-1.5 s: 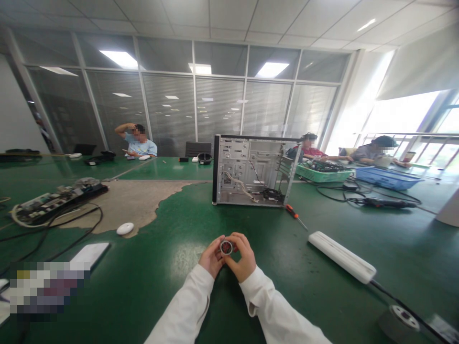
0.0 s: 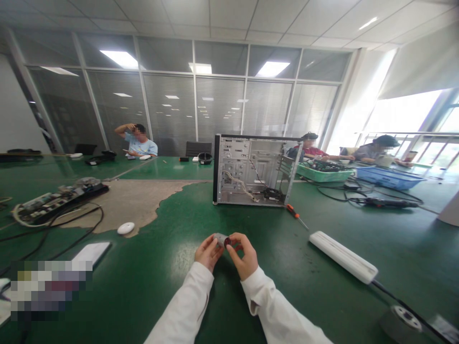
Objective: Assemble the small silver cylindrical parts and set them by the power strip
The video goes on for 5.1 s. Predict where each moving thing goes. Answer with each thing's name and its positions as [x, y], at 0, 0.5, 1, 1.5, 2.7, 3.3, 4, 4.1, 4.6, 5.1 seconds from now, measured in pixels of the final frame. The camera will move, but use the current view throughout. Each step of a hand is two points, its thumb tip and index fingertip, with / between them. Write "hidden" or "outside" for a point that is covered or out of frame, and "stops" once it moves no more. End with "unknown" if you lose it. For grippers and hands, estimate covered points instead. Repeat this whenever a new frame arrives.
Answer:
small silver cylinder: [222, 240] [223, 241] [223, 240] [223, 240] [224, 243] [226, 249] [229, 249] [229, 249] [225, 250] [225, 251]
left hand: [218, 240]/[215, 236] [219, 241]/[215, 234] [221, 241]/[215, 234] [220, 240]/[215, 233] [220, 242]/[216, 233] [225, 250]/[228, 239] [229, 262]/[225, 233] [230, 262]/[226, 235] [227, 262]/[226, 237] [228, 263]/[227, 240]
right hand: [231, 247]/[230, 240] [232, 247]/[229, 247] [232, 246]/[231, 246] [229, 246]/[231, 243] [229, 250]/[230, 245] [232, 260]/[227, 240] [239, 255]/[228, 237] [238, 257]/[226, 239] [239, 256]/[230, 236] [239, 253]/[231, 238]

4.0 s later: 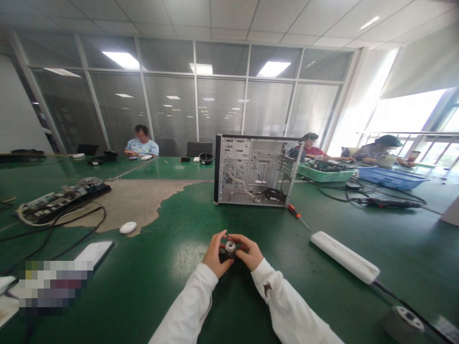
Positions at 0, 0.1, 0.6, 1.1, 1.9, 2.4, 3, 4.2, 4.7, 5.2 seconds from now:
small silver cylinder: [230, 248] [230, 248] [227, 250] [227, 250] [228, 252] [227, 250] [221, 247] [224, 248] [240, 261] [355, 342]
tiny dark insert: hidden hidden hidden [228, 249] [229, 246] [239, 239] [241, 250] stops
left hand: [230, 261]/[227, 233] [232, 262]/[227, 235] [229, 262]/[228, 237] [229, 262]/[229, 239] [232, 265]/[230, 251] [229, 264]/[228, 250] [224, 259]/[223, 245] [224, 263]/[224, 244] unknown
right hand: [240, 254]/[229, 237] [240, 256]/[228, 238] [240, 256]/[231, 236] [240, 253]/[232, 237] [234, 247]/[230, 247] [241, 241]/[239, 242] [241, 250]/[241, 250] [243, 252]/[239, 237] [240, 273]/[237, 252] [343, 342]/[345, 313]

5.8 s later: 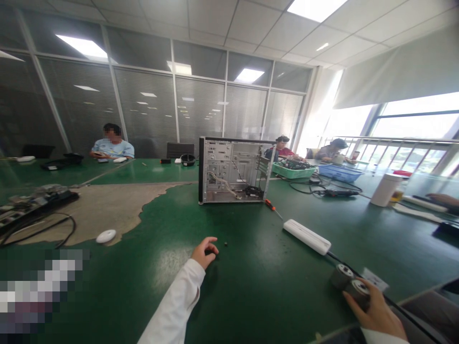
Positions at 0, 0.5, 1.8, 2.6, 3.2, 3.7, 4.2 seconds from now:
small silver cylinder: [358, 292] [336, 275] stops
small silver cylinder: [341, 277] [341, 277] [341, 277] [341, 277] [331, 271] [330, 269] [317, 264]
tiny dark insert: [225, 243] [225, 243] [348, 265] [349, 274] hidden hidden hidden

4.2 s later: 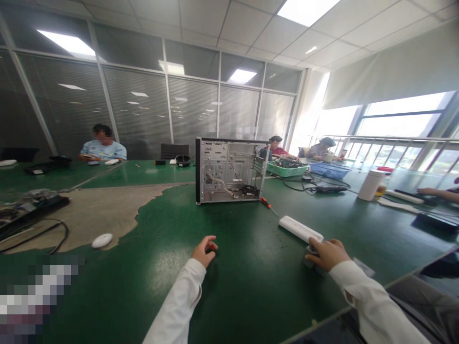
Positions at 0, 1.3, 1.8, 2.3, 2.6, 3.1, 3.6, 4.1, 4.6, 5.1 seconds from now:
small silver cylinder: [313, 255] [302, 250] [291, 244] [236, 246] [205, 242] [205, 242] [204, 242] [206, 240] [205, 239] [200, 237]
left hand: [213, 254]/[216, 239] [213, 254]/[216, 240] [214, 254]/[216, 239] [215, 256]/[216, 238] [208, 252]/[207, 234] [208, 251]/[202, 230] [208, 246]/[209, 237] [206, 241]/[199, 232] [202, 236]/[198, 229] [196, 235]/[199, 231]
right hand: [308, 254]/[312, 248] [302, 251]/[300, 242] [290, 249]/[289, 241] [236, 253]/[234, 241] [210, 251]/[207, 235] [216, 247]/[213, 231] stops

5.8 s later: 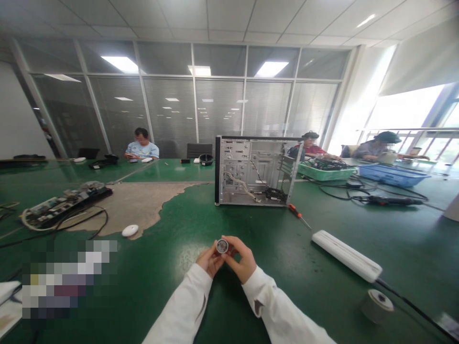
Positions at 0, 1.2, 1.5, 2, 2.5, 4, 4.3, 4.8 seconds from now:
small silver cylinder: [222, 247] [230, 240] [227, 242] [226, 250] [225, 248] [227, 251] [219, 246] [217, 245]
tiny dark insert: hidden hidden hidden hidden [226, 245] [232, 241] [237, 240] [235, 248]
left hand: [218, 241]/[223, 243] [219, 244]/[217, 242] [216, 243]/[214, 240] [218, 244]/[216, 244] [229, 254]/[225, 242] [230, 262]/[229, 249] [223, 254]/[221, 243] [220, 252]/[217, 241]
right hand: [226, 257]/[222, 239] [233, 243]/[233, 239] [230, 251]/[233, 239] [225, 261]/[228, 253] [225, 262]/[224, 246] [234, 242]/[233, 240] [238, 242]/[237, 241] [237, 253]/[235, 247]

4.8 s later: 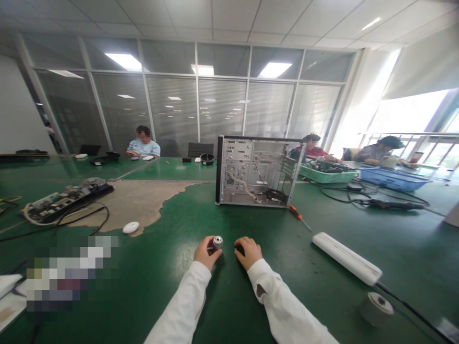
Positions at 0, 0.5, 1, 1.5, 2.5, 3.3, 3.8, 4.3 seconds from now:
small silver cylinder: [217, 244] [217, 243] [217, 244] [217, 243] [232, 250] [325, 335] outside outside
left hand: [220, 251]/[217, 240] [220, 252]/[218, 240] [220, 251]/[218, 240] [220, 251]/[218, 240] [231, 264]/[231, 247] [231, 263]/[232, 243] stops
right hand: [238, 252]/[235, 246] [249, 235]/[246, 233] [254, 231]/[253, 232] [252, 232]/[253, 232] [229, 253]/[226, 242] outside/[324, 306] outside/[425, 325] unknown

